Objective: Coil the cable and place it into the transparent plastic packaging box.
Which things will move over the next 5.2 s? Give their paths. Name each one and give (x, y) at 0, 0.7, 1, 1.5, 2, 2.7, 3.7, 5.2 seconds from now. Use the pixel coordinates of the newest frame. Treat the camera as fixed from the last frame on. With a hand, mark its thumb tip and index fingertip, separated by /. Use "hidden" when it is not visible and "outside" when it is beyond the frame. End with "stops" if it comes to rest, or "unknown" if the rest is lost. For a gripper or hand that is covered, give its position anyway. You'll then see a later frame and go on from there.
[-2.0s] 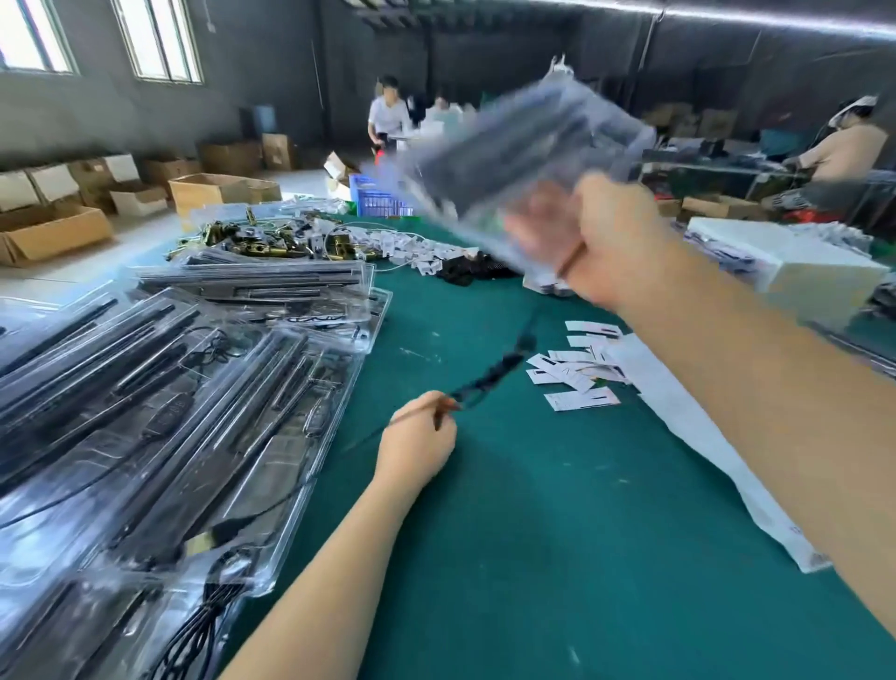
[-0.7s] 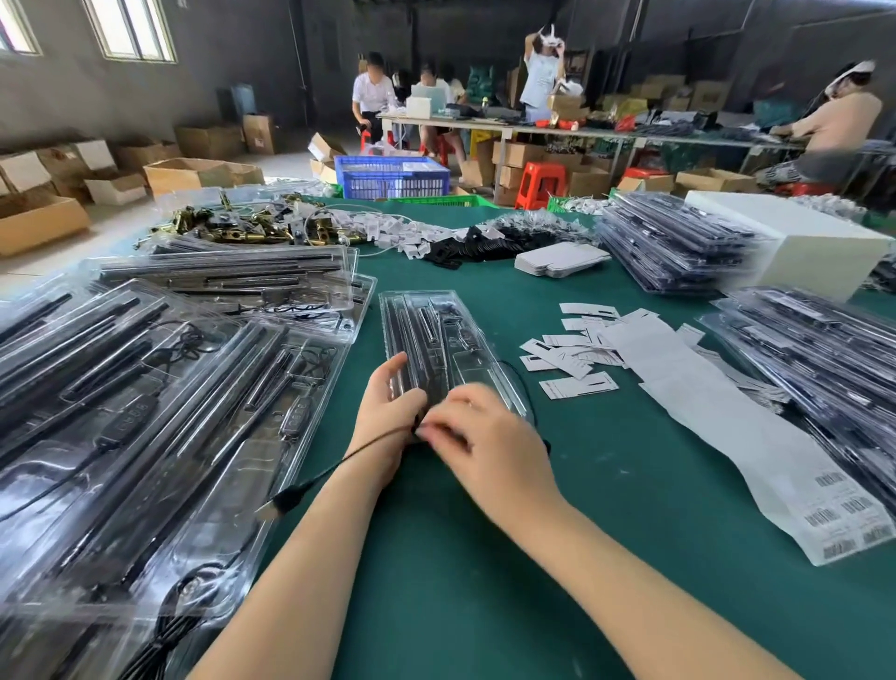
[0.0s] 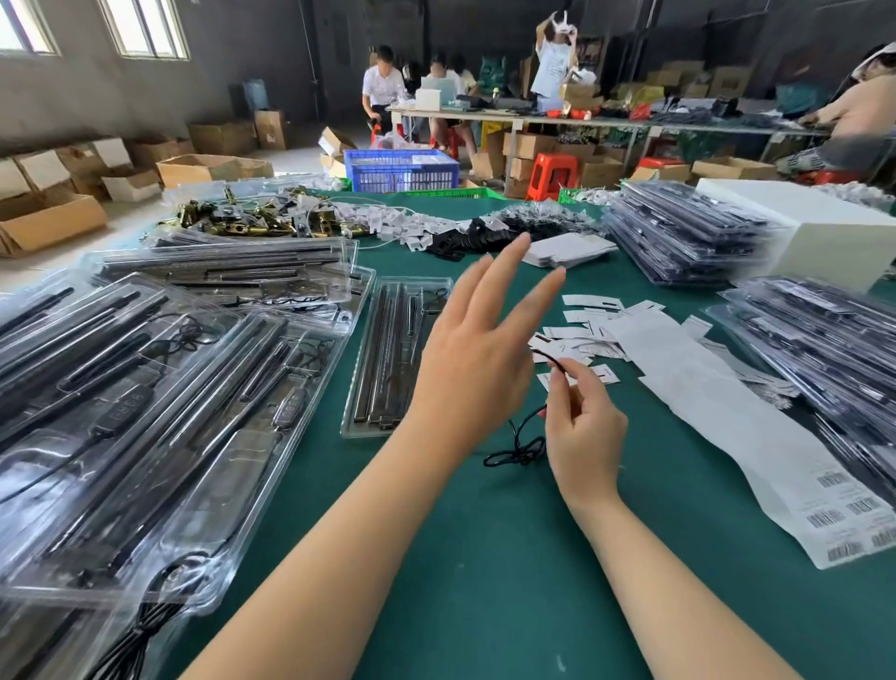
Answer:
black USB cable: (521, 446) (540, 418) (513, 396) (483, 365) (510, 392) (476, 373) (443, 392) (474, 382)
left hand: (514, 332)/(537, 280) (508, 438)/(529, 394) (520, 413)/(517, 389) (477, 378)/(490, 370) (504, 407)/(511, 411) (481, 381)/(480, 410) (431, 353)/(448, 362) (485, 385)/(483, 395)
right hand: (560, 374)/(552, 364) (607, 361)/(588, 369) (591, 383)/(611, 371) (537, 388)/(561, 358) (542, 387)/(533, 387) (487, 404)/(495, 350) (475, 425)/(464, 426) (502, 401)/(502, 390)

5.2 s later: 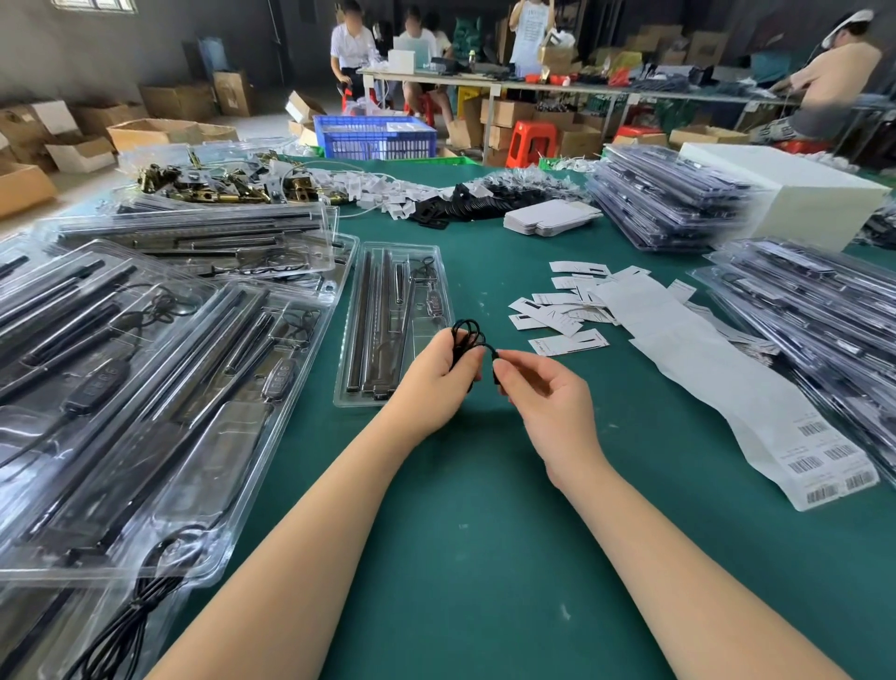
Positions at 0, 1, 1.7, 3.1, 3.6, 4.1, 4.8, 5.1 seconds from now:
transparent plastic packaging box with black rods: (395, 321) (395, 321) (395, 321) (395, 321) (395, 321) (395, 321) (408, 317) (446, 322)
black USB cable: (469, 345) (502, 342) hidden (510, 358) (486, 364) (484, 361) (500, 361) (547, 366)
left hand: (479, 348)/(478, 359) (492, 367)/(492, 338) (509, 381)/(519, 316) (485, 365)/(484, 356) (498, 375)/(492, 351) (494, 373)/(492, 350) (467, 401)/(443, 348) (497, 410)/(478, 355)
right hand: (498, 363)/(497, 352) (497, 352)/(484, 365) (519, 349)/(507, 389) (501, 333)/(503, 347) (479, 336)/(482, 349) (472, 323)/(469, 349) (494, 327)/(493, 346) (536, 330)/(535, 350)

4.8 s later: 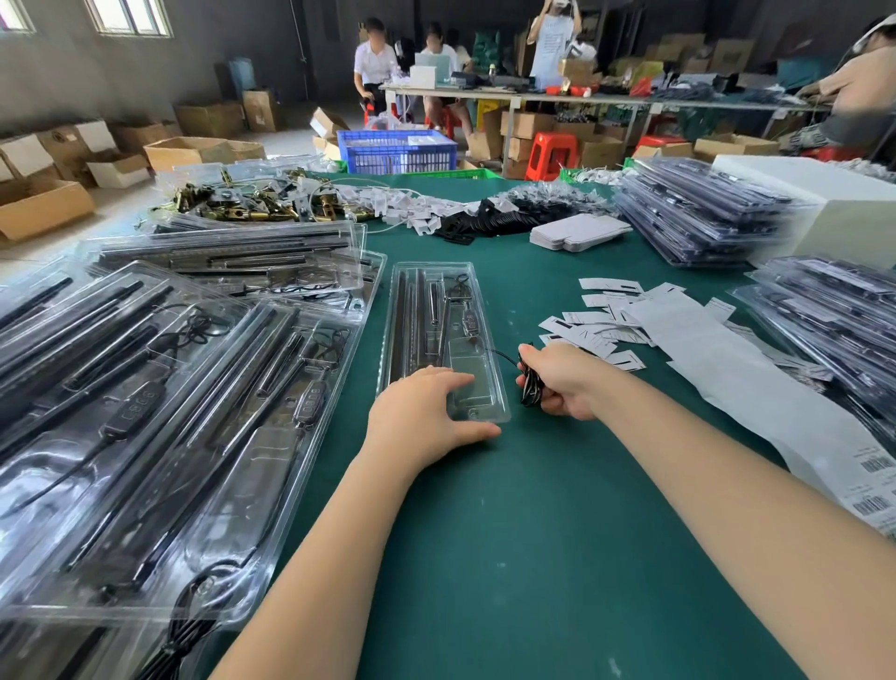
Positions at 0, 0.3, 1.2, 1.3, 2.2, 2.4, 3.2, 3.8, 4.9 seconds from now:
transparent plastic packaging box with black rods: (440, 339) (479, 346) (485, 346) stops
black USB cable: (532, 384) (582, 391) (567, 397) (567, 397) (561, 404) (563, 401) (549, 394) (513, 401) (507, 407)
left hand: (500, 428)/(474, 370) (533, 438)/(511, 379) (528, 431)/(523, 426) (525, 431)/(521, 433) (518, 414)/(511, 423) (517, 412)/(509, 421) (508, 397)/(501, 405) (502, 392)/(499, 402) (515, 430)/(503, 407)
right hand: (526, 349)/(526, 369) (570, 353)/(569, 374) (561, 360)/(559, 379) (561, 360)/(559, 379) (564, 371)/(557, 387) (566, 373)/(558, 387) (552, 356)/(550, 379) (508, 366)/(521, 371) (499, 405)/(515, 365)

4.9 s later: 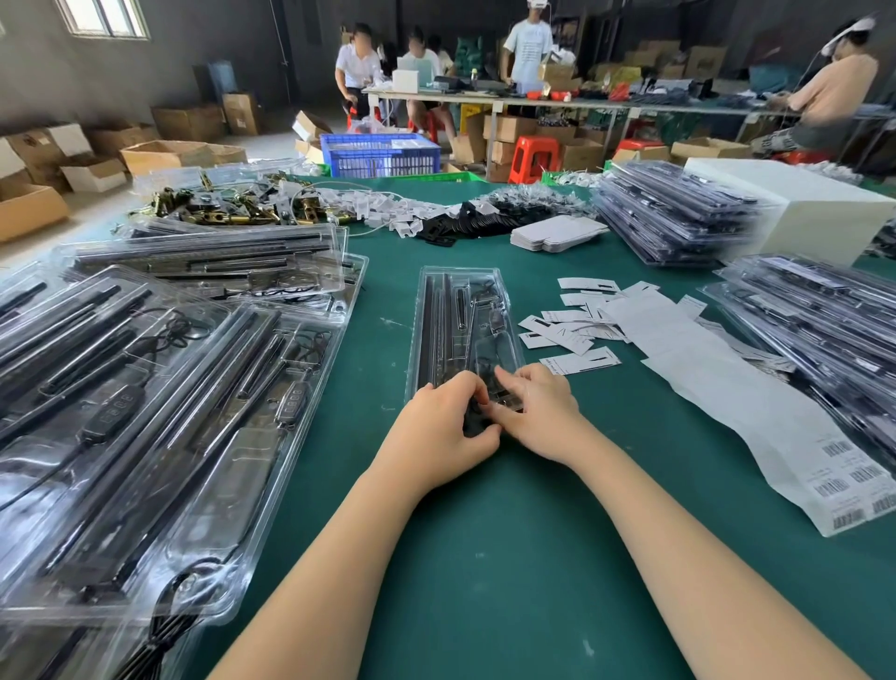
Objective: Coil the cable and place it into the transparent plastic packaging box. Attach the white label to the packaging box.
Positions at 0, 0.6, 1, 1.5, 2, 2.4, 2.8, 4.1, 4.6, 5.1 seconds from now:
black USB cable: (487, 404) (500, 400) (510, 397) (502, 387) (503, 390) (503, 392) (502, 386) (510, 405) stops
white paper label: (580, 360) (580, 360) (580, 360) (580, 360) (580, 360) (580, 360) (580, 360) (566, 368) (568, 393) (536, 381)
left hand: (494, 425)/(482, 403) (495, 417)/(489, 385) (513, 417)/(481, 400) (506, 404)/(482, 396) (503, 438)/(478, 425) (505, 421)/(480, 412) (506, 418)/(481, 407) (506, 417)/(501, 376) (497, 413)/(493, 381) (497, 413)/(493, 376)
right hand: (480, 402)/(496, 363) (504, 402)/(514, 374) (526, 390)/(512, 378) (498, 371)/(489, 350) (500, 373)/(490, 347) (501, 369)/(488, 351) (505, 366)/(498, 348) (572, 376)/(578, 366) (559, 389)/(555, 390) (529, 377)/(528, 375)

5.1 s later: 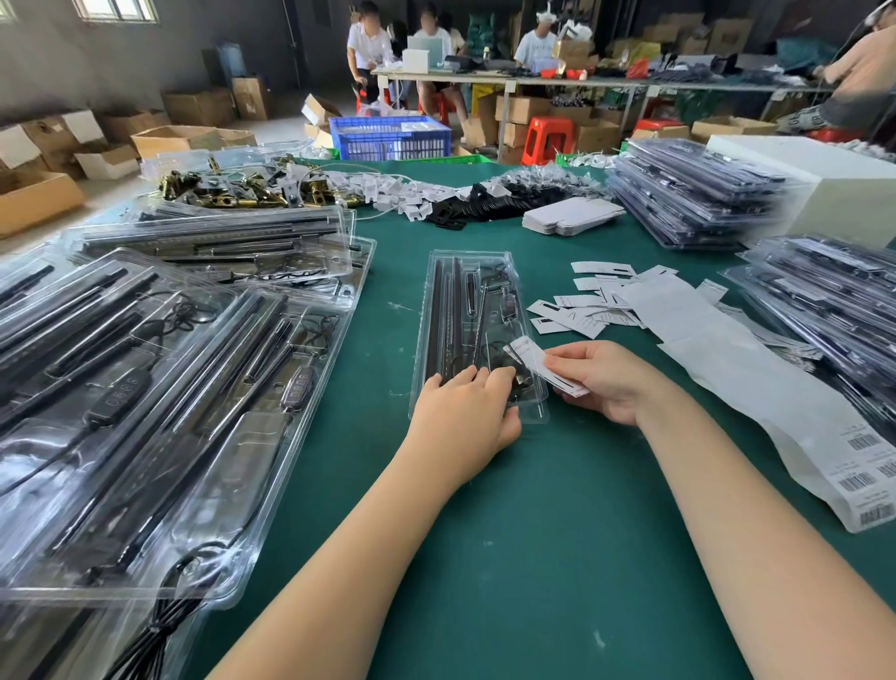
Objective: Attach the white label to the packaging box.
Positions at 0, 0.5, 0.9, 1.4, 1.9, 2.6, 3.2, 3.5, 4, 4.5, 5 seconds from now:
white paper label: (547, 366) (536, 363) (531, 361) (523, 362) (506, 353) (507, 360) stops
left hand: (507, 399)/(502, 362) (506, 402)/(501, 366) (506, 403)/(501, 366) (505, 403)/(498, 370) (507, 403)/(501, 372) (525, 414)/(508, 374) (528, 417)/(509, 375) (528, 420)/(508, 373) (523, 421)/(493, 373) (523, 421)/(500, 373) (518, 418)/(514, 377)
right hand: (540, 363)/(539, 361) (533, 356)/(526, 356) (529, 350)/(529, 352) (530, 357)/(527, 351) (518, 351)/(520, 340) (529, 350)/(532, 348) (520, 360)/(535, 371) (523, 368)/(537, 377) (522, 372)/(532, 368) (525, 372)/(523, 375) (531, 356)/(533, 369)

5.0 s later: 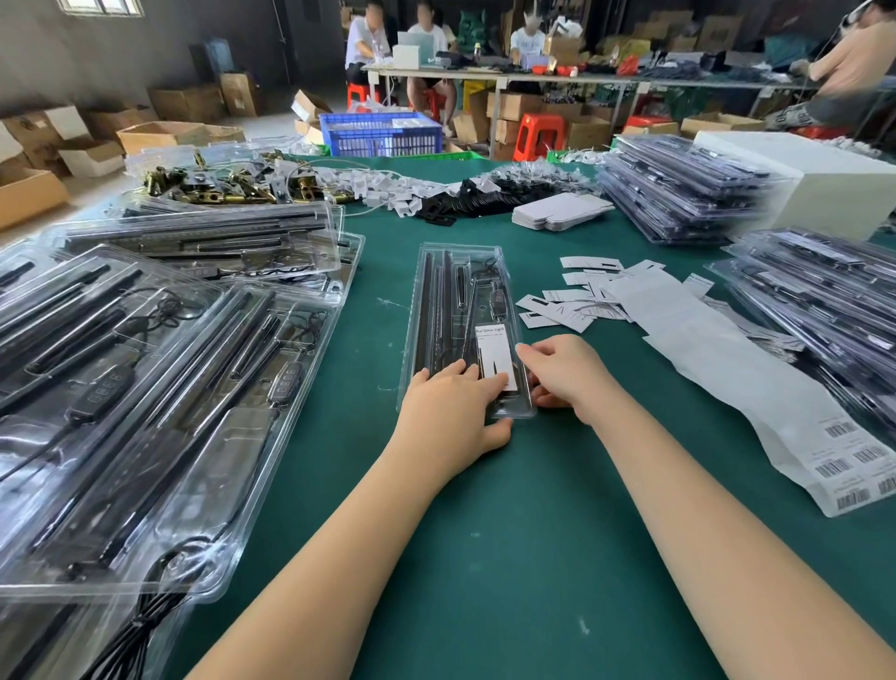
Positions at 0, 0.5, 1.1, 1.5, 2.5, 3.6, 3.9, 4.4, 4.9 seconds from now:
left hand: (506, 411)/(503, 371) (510, 400)/(493, 368) (513, 409)/(500, 380) (491, 390)/(490, 394) (519, 390)/(499, 389) (508, 405)/(492, 412) (509, 390)/(495, 401) (509, 398)/(497, 406) (487, 393)/(485, 408)
right hand: (519, 350)/(521, 363) (513, 343)/(514, 352) (503, 351)/(509, 369) (506, 352)/(508, 370) (511, 360)/(525, 369) (499, 397)/(523, 351) (505, 400)/(523, 354) (502, 401)/(522, 353) (498, 406)/(530, 359)

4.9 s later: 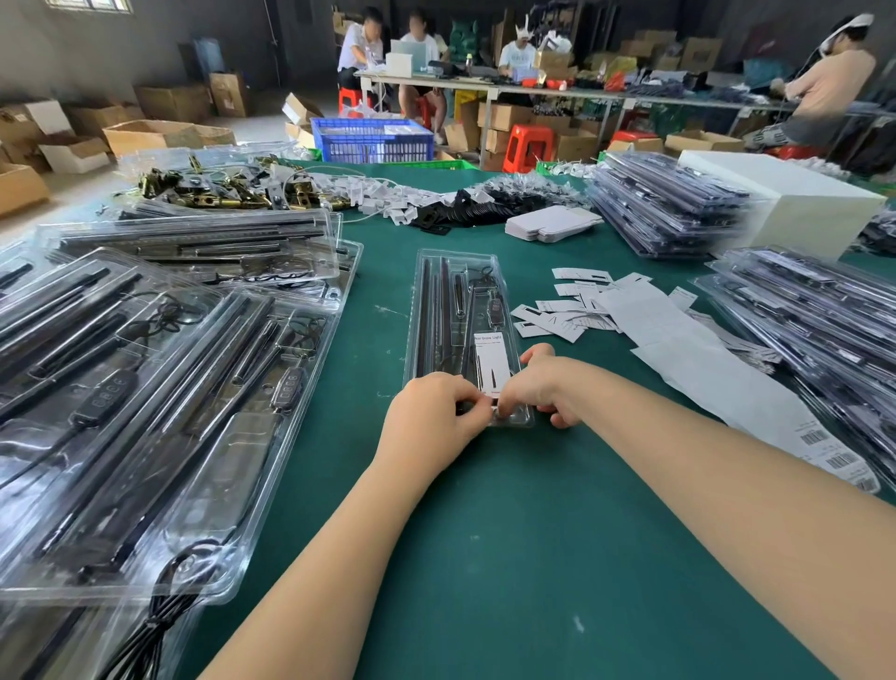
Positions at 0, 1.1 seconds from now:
transparent plastic packaging box with black rods: (463, 332) (490, 334)
white paper label: (493, 363) (525, 352)
left hand: (485, 400)/(483, 415) (460, 379)/(468, 368)
right hand: (495, 413)/(525, 367) (548, 371)/(541, 372)

